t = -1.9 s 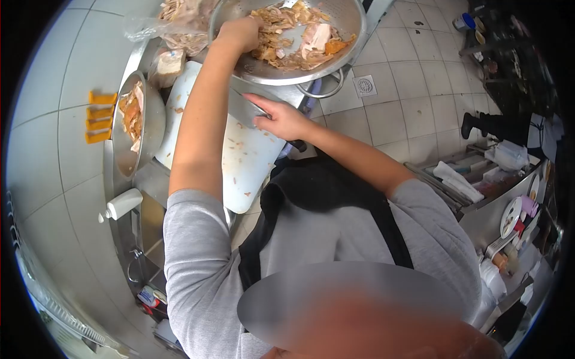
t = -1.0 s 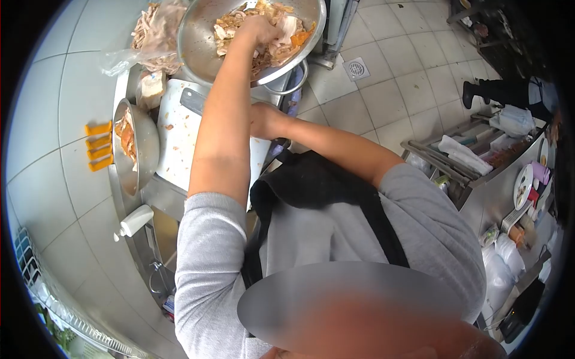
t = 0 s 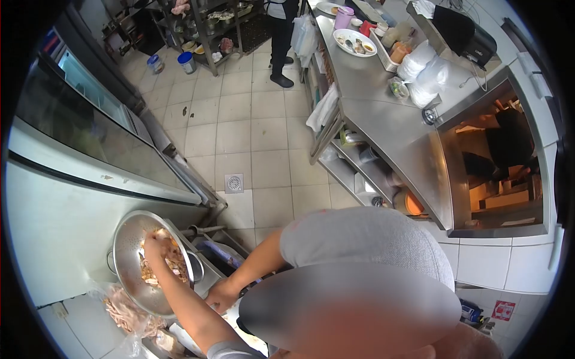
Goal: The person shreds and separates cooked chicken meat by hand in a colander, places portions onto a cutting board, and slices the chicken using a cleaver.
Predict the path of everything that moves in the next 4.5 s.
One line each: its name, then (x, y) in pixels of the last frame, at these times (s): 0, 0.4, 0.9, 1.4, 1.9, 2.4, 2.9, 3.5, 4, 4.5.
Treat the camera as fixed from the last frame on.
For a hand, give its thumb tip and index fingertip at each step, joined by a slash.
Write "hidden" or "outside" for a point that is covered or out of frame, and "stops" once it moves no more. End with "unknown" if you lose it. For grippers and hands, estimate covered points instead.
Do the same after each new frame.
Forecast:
steel cleaver with black handle: hidden hidden hidden hidden (196, 318) (198, 316) (205, 313) (220, 306) (238, 322) (241, 324)
golden-skinned piece of cooked chicken: hidden hidden hidden hidden (123, 291) (225, 336) (229, 336) (235, 331) stops
left hand: (166, 240)/(157, 239) (170, 244)/(166, 244) (173, 249)/(167, 250) (169, 246)/(164, 247) (135, 297)/(125, 297) (231, 338)/(223, 345) (234, 338)/(229, 343) (233, 337)/(234, 338) (225, 336)/(225, 337) (224, 335)/(225, 336)
right hand: (219, 312)/(201, 309) (218, 313)/(197, 309) (222, 316)/(201, 309) (222, 316)/(198, 309) (223, 319)/(196, 311) (219, 314)/(195, 308) (217, 314)/(197, 306) (233, 305)/(216, 295) (245, 318)/(228, 315) (247, 320)/(231, 318)

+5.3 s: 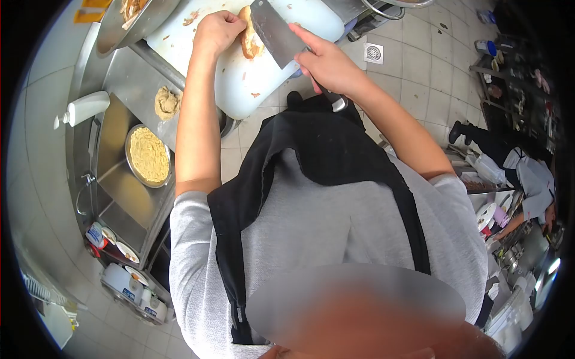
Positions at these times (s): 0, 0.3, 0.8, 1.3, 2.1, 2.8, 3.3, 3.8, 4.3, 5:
steel cleaver with black handle: (284, 43) (286, 45) (288, 57) (290, 71) (297, 82) (299, 67) (278, 47) (292, 72) (260, 46) (243, 34)
golden-skinned piece of cooked chicken: (250, 33) (249, 32) (248, 31) (249, 33) (250, 31) (245, 30) (245, 36) (242, 19) stops
left hand: (243, 23)/(235, 27) (244, 26)/(236, 31) (244, 25)/(237, 32) (244, 26)/(233, 24) (253, 27)/(234, 28) (240, 24)/(236, 32) (240, 26)/(239, 30) (224, 32)/(222, 40) (224, 40)/(221, 48) (224, 32)/(217, 41)
right hand: (299, 59)/(292, 31) (300, 61)/(292, 31) (303, 74)/(293, 44) (308, 84)/(292, 52) (322, 99)/(303, 69) (322, 89)/(306, 57) (293, 63)/(281, 33) (319, 90)/(300, 59) (280, 63)/(262, 34) (266, 52)/(247, 26)

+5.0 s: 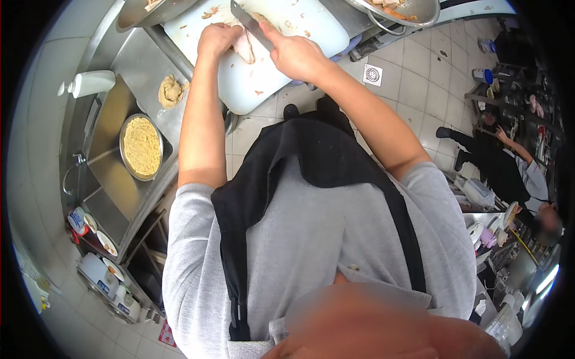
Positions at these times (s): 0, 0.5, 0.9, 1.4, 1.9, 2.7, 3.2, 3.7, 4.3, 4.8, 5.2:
steel cleaver with black handle: (259, 32) (271, 38) (274, 41) (283, 44) (289, 38) (304, 46) (297, 40) (310, 37) (301, 44) (293, 31) (286, 32)
golden-skinned piece of cooked chicken: (261, 21) (261, 21) (261, 21) (261, 21) (261, 21) (270, 36) (271, 39) (274, 41) stops
pale strip of chicken: (244, 47) (236, 55) (237, 56) hidden hidden hidden hidden hidden hidden hidden hidden
crumpled beige cloth: (172, 92) (172, 92) (172, 92) (172, 92) (184, 105) stops
left hand: (239, 30)/(231, 39) (241, 37)/(231, 42) (234, 38)/(227, 46) (105, 38)/(101, 43) (177, 95)/(175, 101) (262, 34)/(257, 24) (263, 34)/(259, 22) (260, 39)/(263, 22) (265, 38)/(262, 28) stops
right hand: (276, 52)/(263, 26) (294, 62)/(283, 31) (296, 67)/(286, 37) (302, 66)/(294, 36) (311, 63)/(303, 33) (324, 68)/(318, 42) (314, 56)/(306, 30) (332, 64)/(322, 34) (329, 73)/(309, 40) (324, 63)/(302, 32) (310, 54)/(288, 25)

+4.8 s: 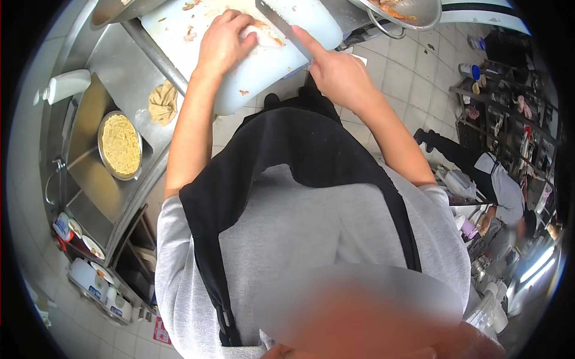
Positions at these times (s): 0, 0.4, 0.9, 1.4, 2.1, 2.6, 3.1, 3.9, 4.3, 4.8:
steel cleaver with black handle: (286, 29) (277, 29) (278, 36) (280, 40) (273, 38) (267, 33) (268, 38) (266, 37) (267, 25) (263, 35)
golden-skinned piece of cooked chicken: (266, 34) (263, 34) (262, 34) (261, 34) (255, 34) (250, 33) stops
left hand: (253, 33)/(251, 21) (253, 36)/(253, 24) (252, 33)/(248, 21) (252, 33)/(246, 20) (251, 33)/(244, 21) (246, 33)/(238, 21) (240, 33)/(237, 19) (241, 33)/(237, 21) (243, 32)/(235, 23) (238, 32)/(233, 23)
right hand: (317, 64)/(296, 29) (302, 53)/(280, 21) (309, 66)/(285, 33) (313, 72)/(289, 37) (307, 70)/(282, 36) (297, 60)/(272, 26) (303, 71)/(277, 36) (298, 65)/(273, 32) (290, 46)/(268, 15) (293, 63)/(269, 31)

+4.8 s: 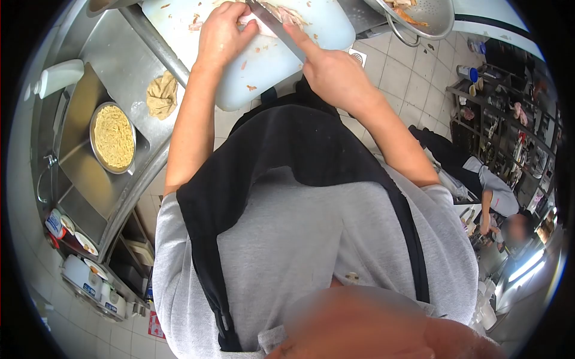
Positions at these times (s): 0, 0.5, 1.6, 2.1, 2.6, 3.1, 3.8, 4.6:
steel cleaver with black handle: (280, 31) (280, 30) (276, 29) (289, 33) (265, 26) (321, 14) outside outside
golden-skinned piece of cooked chicken: (262, 25) (260, 24) (258, 20) (282, 14) (277, 14) (281, 14) (287, 23) outside
left hand: (251, 24)/(245, 14) (249, 22)/(242, 14) (245, 19)/(240, 13) (242, 22)/(238, 19) (238, 22)/(237, 19) (248, 25)/(248, 15) (273, 25)/(277, 13) outside
right hand: (309, 63)/(287, 27) (311, 62)/(288, 25) (309, 58)/(282, 24) (320, 68)/(299, 31) (295, 53)/(268, 22) (329, 29)/outside (324, 13)/outside (323, 15)/outside

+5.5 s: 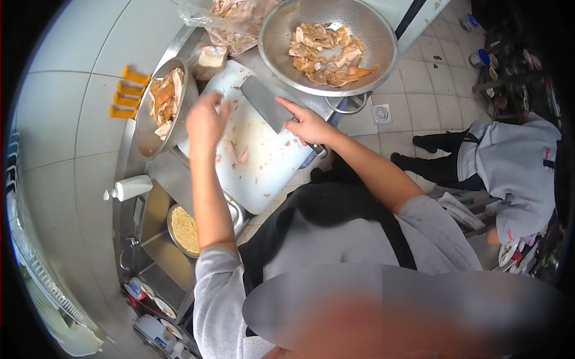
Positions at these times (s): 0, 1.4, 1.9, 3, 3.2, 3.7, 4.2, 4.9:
steel cleaver with black handle: (271, 109) (272, 111) (272, 110) (283, 116) (257, 86) (282, 114) stops
left hand: (228, 103)/(220, 98) (224, 132)/(220, 125) outside (338, 45)/(327, 41) (351, 58)/(349, 46) (324, 27)/(315, 14) (322, 42)/(311, 37) (333, 58)/(326, 50)

